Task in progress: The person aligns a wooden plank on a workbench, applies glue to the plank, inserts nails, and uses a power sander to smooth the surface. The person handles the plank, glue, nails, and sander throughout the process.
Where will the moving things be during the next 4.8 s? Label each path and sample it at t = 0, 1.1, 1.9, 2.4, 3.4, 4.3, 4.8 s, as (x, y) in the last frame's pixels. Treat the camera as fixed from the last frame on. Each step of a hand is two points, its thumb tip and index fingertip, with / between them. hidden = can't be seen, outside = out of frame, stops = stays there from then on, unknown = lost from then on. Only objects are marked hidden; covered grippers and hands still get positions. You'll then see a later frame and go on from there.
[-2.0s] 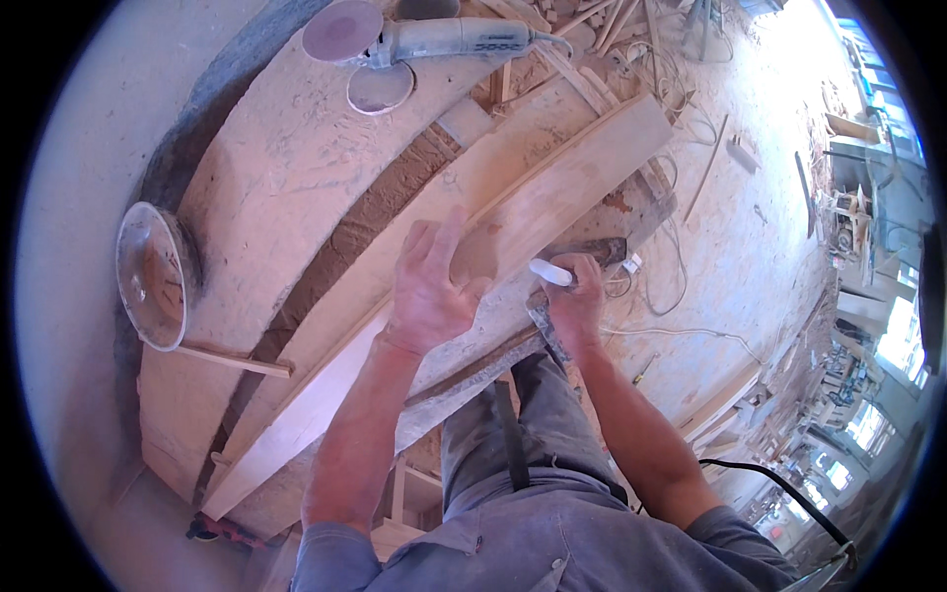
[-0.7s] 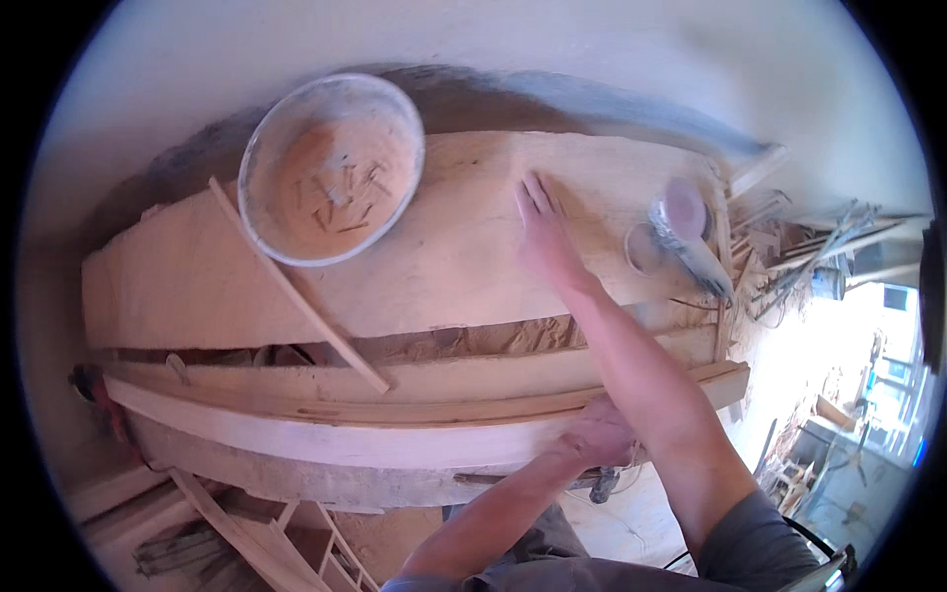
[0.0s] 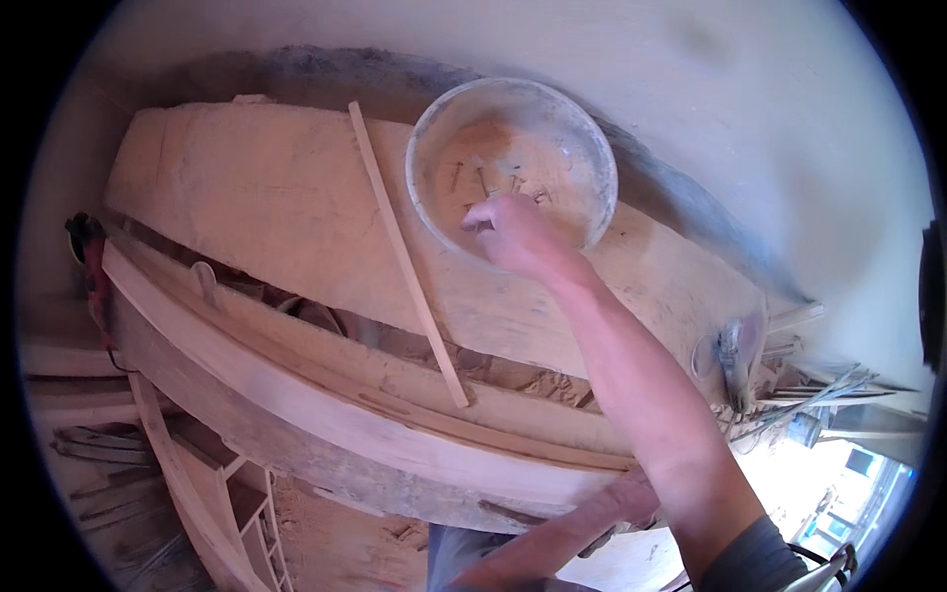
left hand: (654, 505)/(680, 481) (643, 474)/(671, 472) (633, 468)/(672, 459) (629, 458)/(672, 453) (632, 466)/(671, 449) (635, 458)/(667, 434) (637, 457)/(668, 435)
right hand: (487, 234)/(469, 223) (695, 476)/(694, 474) (651, 487)/(656, 485) (638, 496)/(656, 480) (650, 483)/(660, 465) (625, 501)/(639, 480) (625, 506)/(640, 485)

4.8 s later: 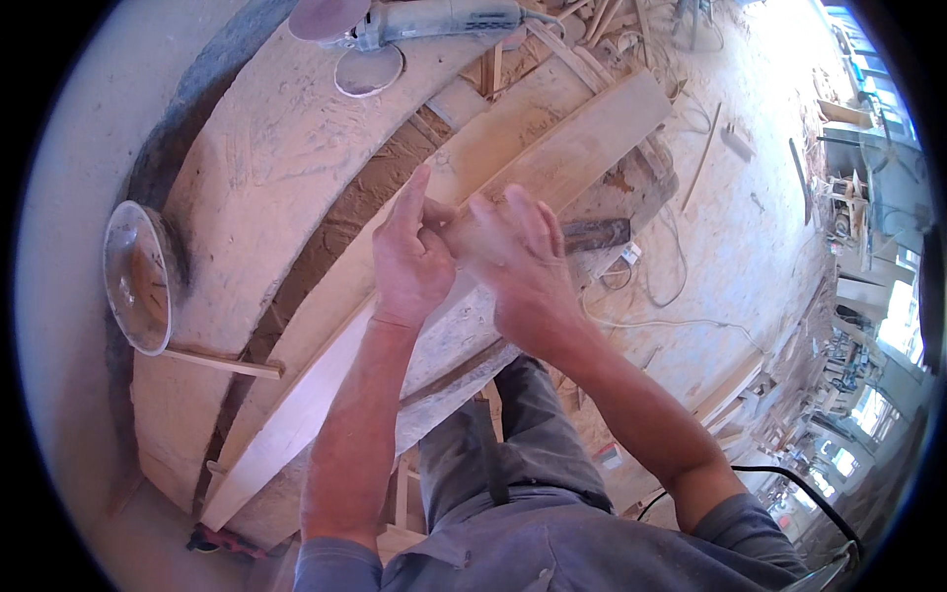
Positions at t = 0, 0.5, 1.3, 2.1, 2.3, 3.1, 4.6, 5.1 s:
white glue bottle: (534, 288) (534, 288) (521, 257) (507, 243) (502, 246) (508, 238) (577, 156) (524, 153)
left hand: (420, 231)/(422, 169) (468, 238)/(423, 165) (444, 237)/(427, 165) (436, 235)/(432, 170) (436, 234)/(431, 171) (432, 237)/(432, 170) (427, 240)/(423, 164) (423, 239)/(425, 159)
right hand: (505, 274)/(474, 244) (562, 288)/(530, 267) (532, 274)/(533, 255) (514, 251)/(519, 245) (510, 254)/(515, 248) (514, 247)/(520, 244) (565, 170)/(565, 143) (516, 172)/(523, 145)

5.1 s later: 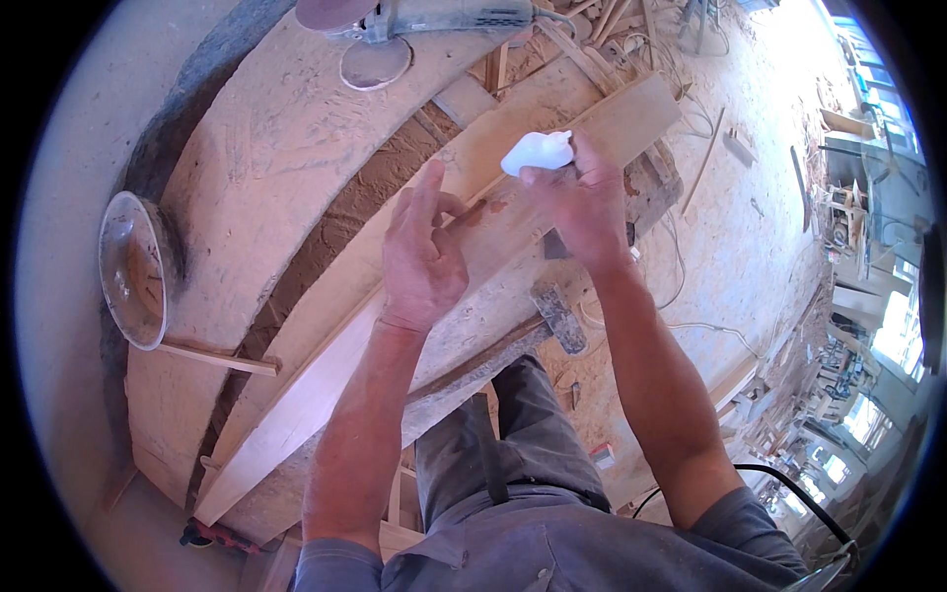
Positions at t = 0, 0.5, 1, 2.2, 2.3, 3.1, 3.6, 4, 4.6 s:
white glue bottle: (539, 154) (605, 221) (597, 247) (542, 279) stops
slotted metal plane blade: (562, 243) (562, 243) (562, 243) (562, 243) (562, 243) (585, 240) (604, 238) (661, 242) (517, 111)
left hand: (429, 236)/(436, 155) (425, 232)/(446, 148) (428, 219)/(456, 143) (440, 239)/(434, 151) (440, 239)/(433, 151) (452, 228)/(441, 152) (458, 227)/(431, 146) (465, 224)/(423, 144) (382, 280)/(367, 255)
right hand: (527, 172)/(535, 145) (585, 225)/(605, 209) (579, 254)/(593, 240) (562, 273)/(553, 248) (569, 271)/(561, 246) (615, 253)/(600, 222) (628, 252)/(626, 235) (642, 260)/(652, 254) (522, 136)/(522, 132)

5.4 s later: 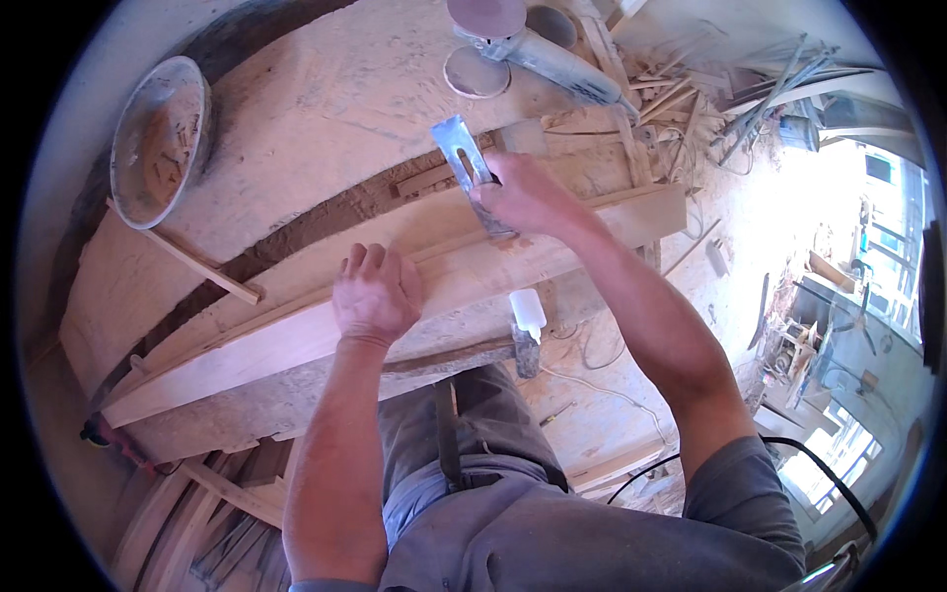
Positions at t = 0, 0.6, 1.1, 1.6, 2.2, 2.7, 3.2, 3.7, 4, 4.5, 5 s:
white glue bottle: (527, 311) (527, 311) (527, 311) (527, 311) (527, 311) (530, 305) (573, 338) (565, 365) (569, 366) (555, 365) (563, 367)
slotted metal plane blade: (473, 178) (475, 165) (424, 124) (384, 85) stops
long pale wooden plank: (429, 286) (429, 286) (429, 286) (429, 286) (429, 286) (429, 286) (420, 277) (407, 278) (406, 279) (405, 278) (398, 296)
left hand: (406, 265)/(397, 260) (402, 265)/(395, 253) (403, 265)/(397, 251) (403, 266)/(399, 252) (399, 264)/(395, 249) (396, 260)/(391, 247) (435, 323)/(449, 280) (406, 335)/(424, 285) (414, 340)/(432, 285) (377, 329)/(369, 270) (527, 319)/(532, 262)
right hand: (474, 188)/(487, 187) (477, 191)/(489, 188) (424, 137)/(435, 134) (556, 166)/(554, 158) (546, 322)/(535, 298) (542, 315)/(524, 293) (562, 344)/(566, 326) (556, 367)/(560, 351) (557, 367)/(563, 350) (543, 364)/(549, 350) (548, 370)/(557, 353)

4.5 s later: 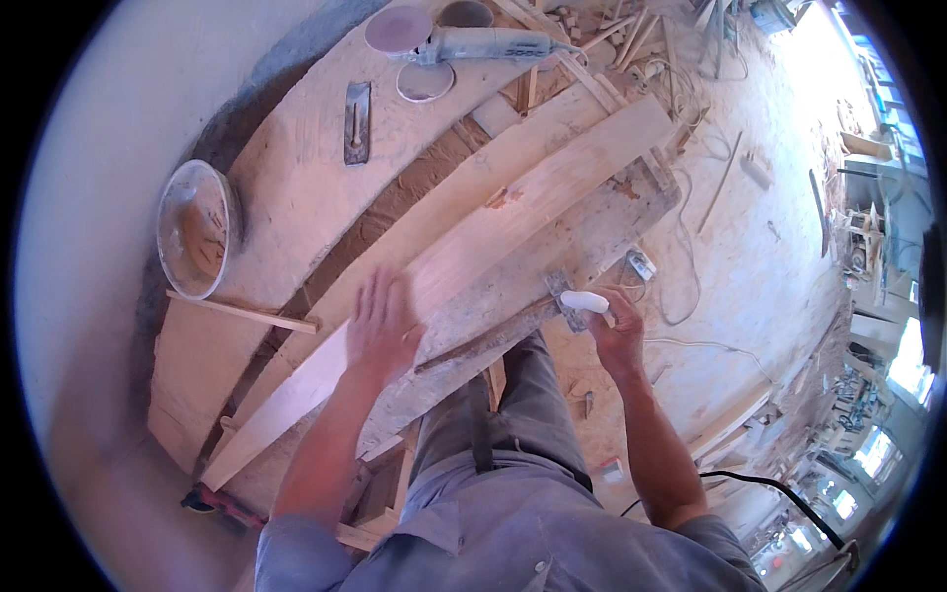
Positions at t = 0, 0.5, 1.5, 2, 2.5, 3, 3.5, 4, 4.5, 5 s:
white glue bottle: (586, 302) (595, 302) (494, 257) (480, 268) (483, 265) (467, 285) (465, 287) (480, 278) (565, 232) (600, 221)
left hand: (423, 325)/(399, 275) (551, 271)/(535, 216) (345, 307)/(343, 303) (345, 308)/(344, 304) (346, 307)/(347, 306) (346, 306)/(347, 306) (346, 306)/(347, 305) (346, 305)/(346, 303) (346, 305)/(346, 304) (345, 306)/(348, 311)
right hand: (586, 311)/(585, 295) (592, 315)/(596, 296) (508, 268)/(498, 271) (495, 279)/(484, 283) (498, 275)/(490, 281) (480, 293)/(473, 297) (479, 294)/(476, 298) (496, 282)/(491, 286) (560, 251)/(564, 229) (586, 232)/(599, 220)

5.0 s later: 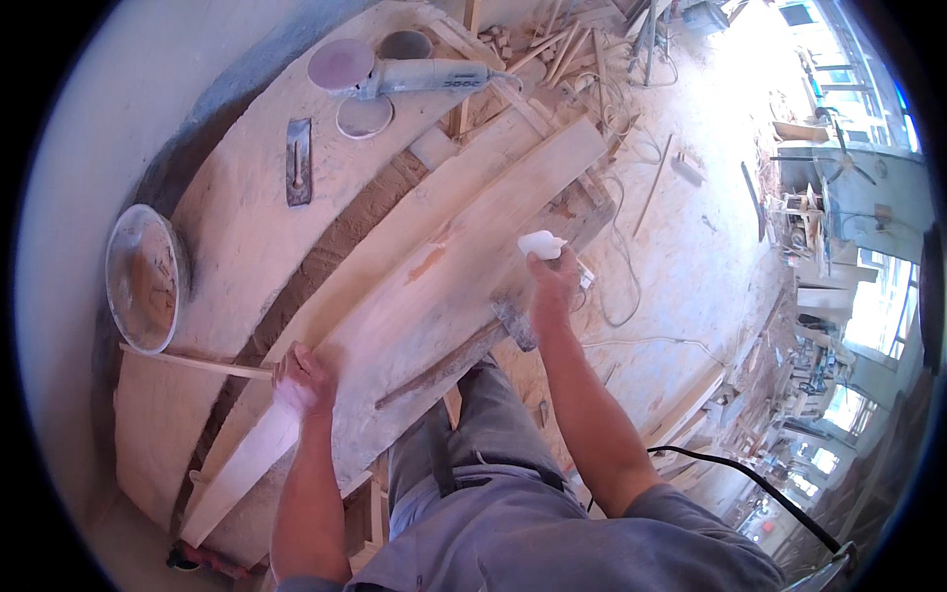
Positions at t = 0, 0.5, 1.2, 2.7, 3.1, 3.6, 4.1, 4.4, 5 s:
long pale wooden plank: (383, 308) (375, 327) (337, 368) (378, 345) (387, 315) (373, 319) (375, 318) (379, 315) (371, 336)
left hand: (300, 347)/(303, 352) (309, 347)/(311, 351) (327, 343)/(322, 341) (329, 346)/(328, 350) (307, 345)/(311, 348) (301, 346)/(300, 340) (303, 345)/(300, 342) (305, 344)/(305, 343) (317, 347)/(317, 350)
right hand: (528, 254)/(539, 241) (540, 256)/(547, 242) (271, 230)/(263, 220) (226, 146)/(231, 145) (479, 218)/(477, 214) (448, 257)/(441, 253) (457, 248)/(447, 243) (463, 244)/(455, 240) (438, 246)/(435, 246)

